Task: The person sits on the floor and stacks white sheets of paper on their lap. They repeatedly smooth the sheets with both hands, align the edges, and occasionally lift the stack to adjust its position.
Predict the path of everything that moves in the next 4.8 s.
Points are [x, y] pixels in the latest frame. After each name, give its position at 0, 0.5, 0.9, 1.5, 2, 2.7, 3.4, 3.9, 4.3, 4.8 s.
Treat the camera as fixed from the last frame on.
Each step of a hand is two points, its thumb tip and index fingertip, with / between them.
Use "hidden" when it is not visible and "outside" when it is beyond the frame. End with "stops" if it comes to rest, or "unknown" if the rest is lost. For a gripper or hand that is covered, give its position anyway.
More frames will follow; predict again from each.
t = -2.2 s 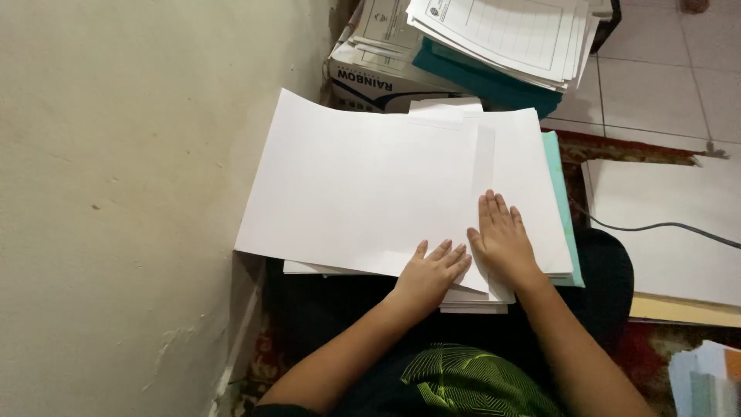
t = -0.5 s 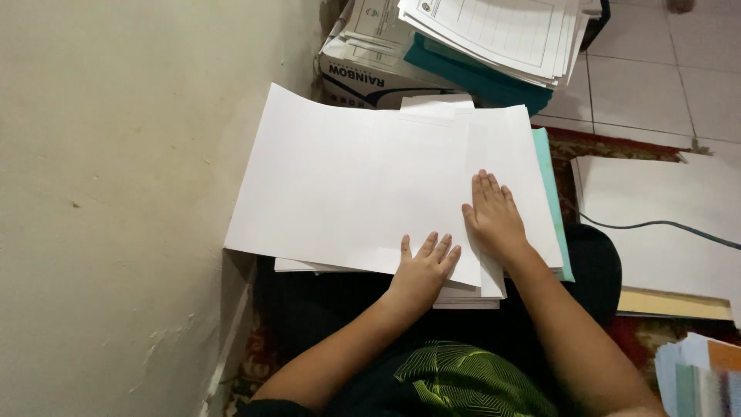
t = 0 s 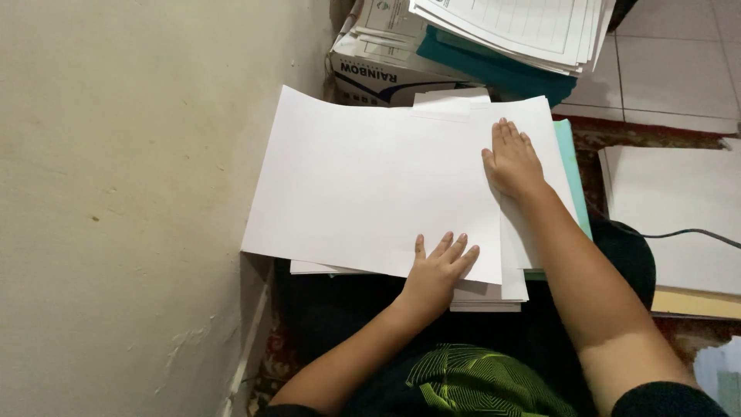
white sheet with printed form: [394, 188] [430, 200] [457, 227] [438, 202] [435, 203] stops
left hand: [451, 274]/[478, 249] [446, 282]/[478, 272] [347, 231]/[350, 211] [354, 183]/[332, 163] [435, 213]/[432, 186] [416, 179]/[417, 153] [400, 191]/[373, 168] [394, 173]/[385, 149] [392, 225]/[370, 199] [427, 158]/[422, 140]
right hand: [483, 150]/[495, 129] [551, 174]/[550, 158] [593, 198]/[576, 186] [524, 206]/[541, 185] [442, 215]/[456, 187] [428, 180]/[430, 151] [485, 190]/[508, 163] [460, 165]/[477, 137] [497, 202]/[520, 178] [425, 169]/[428, 144]

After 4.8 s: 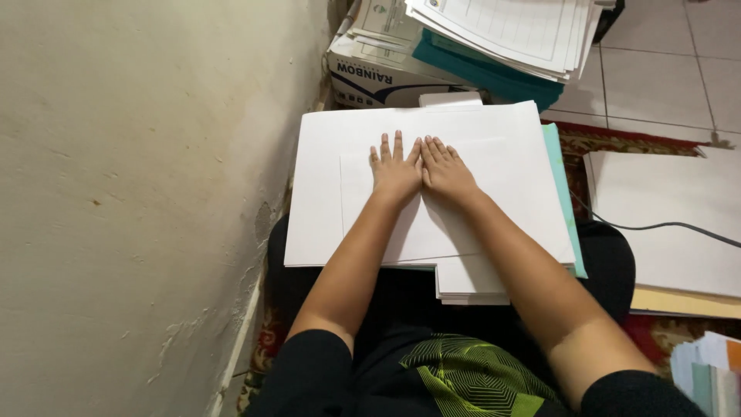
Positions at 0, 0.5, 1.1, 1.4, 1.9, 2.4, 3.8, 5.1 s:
left hand: [423, 159]/[419, 141] [371, 190]/[355, 169] [378, 194]/[360, 171] [395, 165]/[384, 147] [383, 171]/[372, 150] [388, 218]/[362, 196] [408, 202]/[399, 177] [417, 265]/[402, 215]
right hand: [421, 170]/[424, 145] [480, 184]/[497, 160] [470, 203]/[494, 175] [442, 177]/[462, 153] [473, 170]/[489, 146] [481, 187]/[502, 164] [483, 201]/[507, 177] [506, 234]/[531, 216]

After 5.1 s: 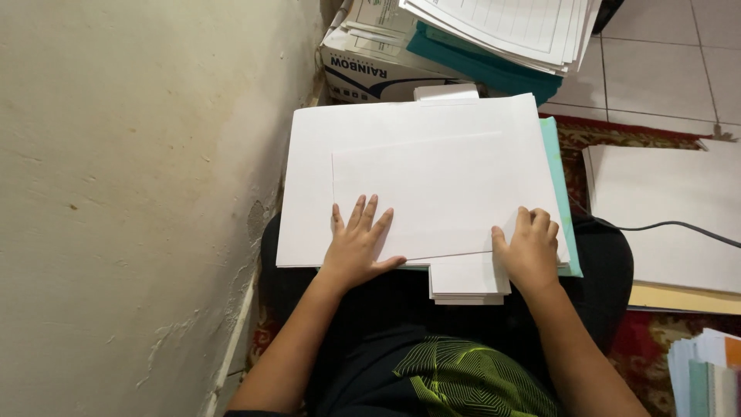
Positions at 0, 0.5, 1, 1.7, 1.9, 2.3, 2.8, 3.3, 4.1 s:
white sheet with printed form: [421, 196] [418, 207] [396, 199] [399, 189] [441, 162] [531, 43] [516, 29] [508, 37] [508, 37]
stack of white sheets with teal folder: [419, 183] [419, 183] [419, 183] [419, 183] [419, 183] [419, 183] [419, 183] [427, 180] [443, 167]
left hand: [406, 262]/[391, 212] [398, 277]/[389, 218] [377, 241]/[400, 218] [362, 221]/[337, 207] [344, 185]/[302, 161] [372, 20]/[336, 0] [398, 180]/[398, 163] [326, 184]/[285, 168] [315, 177]/[321, 161]
right hand: [497, 229]/[523, 211] [520, 226]/[514, 209] [532, 224]/[494, 195] [483, 232]/[479, 227] [517, 219]/[515, 213] [573, 62]/[579, 64] [545, 68]/[568, 57] [593, 211]/[589, 216] [582, 167]/[571, 171]

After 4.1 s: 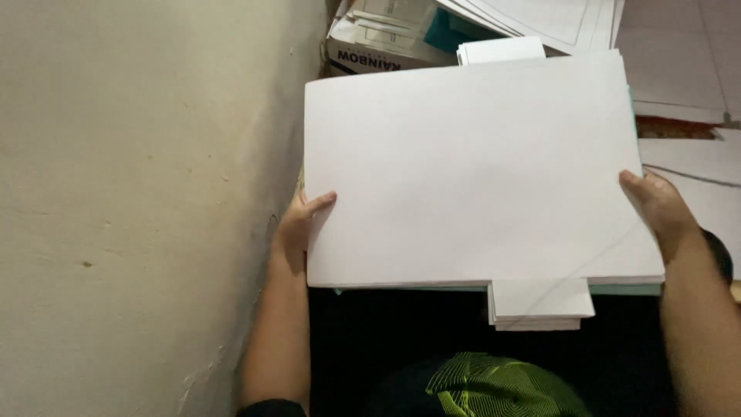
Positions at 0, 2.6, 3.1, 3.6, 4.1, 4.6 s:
stack of white sheets with teal folder: [475, 177] [460, 188] [470, 181] [447, 187] stops
black cable: [692, 176] [692, 176] [692, 176] [692, 176] [731, 251] outside
left hand: [335, 193]/[335, 171] [328, 205]/[320, 195] [346, 189]/[341, 180] [336, 195]/[323, 185] [335, 202]/[322, 184] [329, 203]/[329, 196]

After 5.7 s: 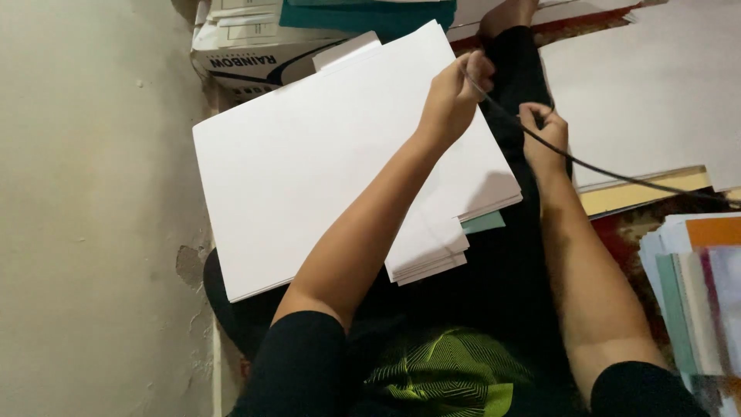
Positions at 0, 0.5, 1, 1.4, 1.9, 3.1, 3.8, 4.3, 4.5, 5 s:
black cable: [573, 160] [532, 160] [508, 151] [488, 144] [480, 143] [481, 153] [478, 146] [482, 147] [480, 145] [473, 146]
left hand: [481, 53]/[495, 72] outside/[588, 20] unknown
right hand: [519, 108]/[517, 106] [468, 145]/[447, 127] [461, 107]/[456, 108] [468, 99]/[463, 80] [472, 109]/[468, 111] [469, 91]/[467, 93] [472, 98]/[471, 102] [475, 94]/[474, 98] [470, 93]/[468, 96] [463, 99]/[470, 78]

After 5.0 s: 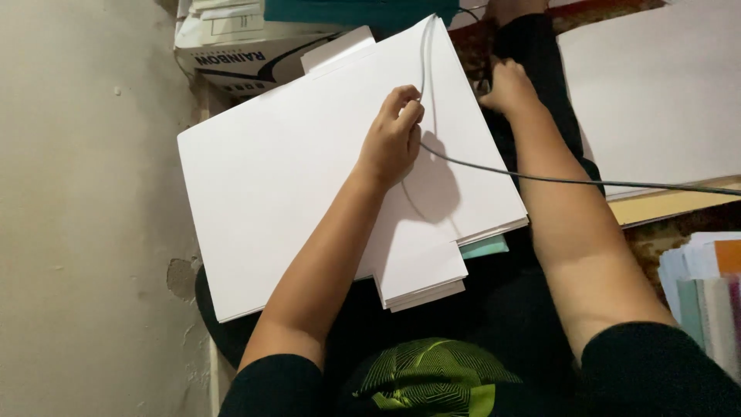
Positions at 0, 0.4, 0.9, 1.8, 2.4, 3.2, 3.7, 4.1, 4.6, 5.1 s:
stack of white sheets with teal folder: [345, 174] [345, 174] [345, 174] [331, 189] [327, 191] [314, 189] [314, 187] [307, 191] [302, 195] [303, 199]
black cable: [492, 170] [535, 200] [568, 283] stops
left hand: [404, 119]/[415, 120] [469, 180]/[508, 158] [335, 239]/[335, 221] [355, 277]/[347, 239] [304, 275]/[319, 247] [294, 270]/[307, 249] [283, 273]/[285, 238] [320, 317]/[302, 244] [358, 253]/[357, 235] [367, 293]/[352, 257]
right hand: [479, 93]/[488, 68] [550, 105]/[536, 109] [431, 310]/[432, 320] [470, 170]/[497, 153] [466, 177]/[488, 162] [452, 174]/[475, 161] [452, 170]/[476, 158] [453, 169]/[476, 157] [397, 272]/[388, 249] [395, 299]/[380, 263]

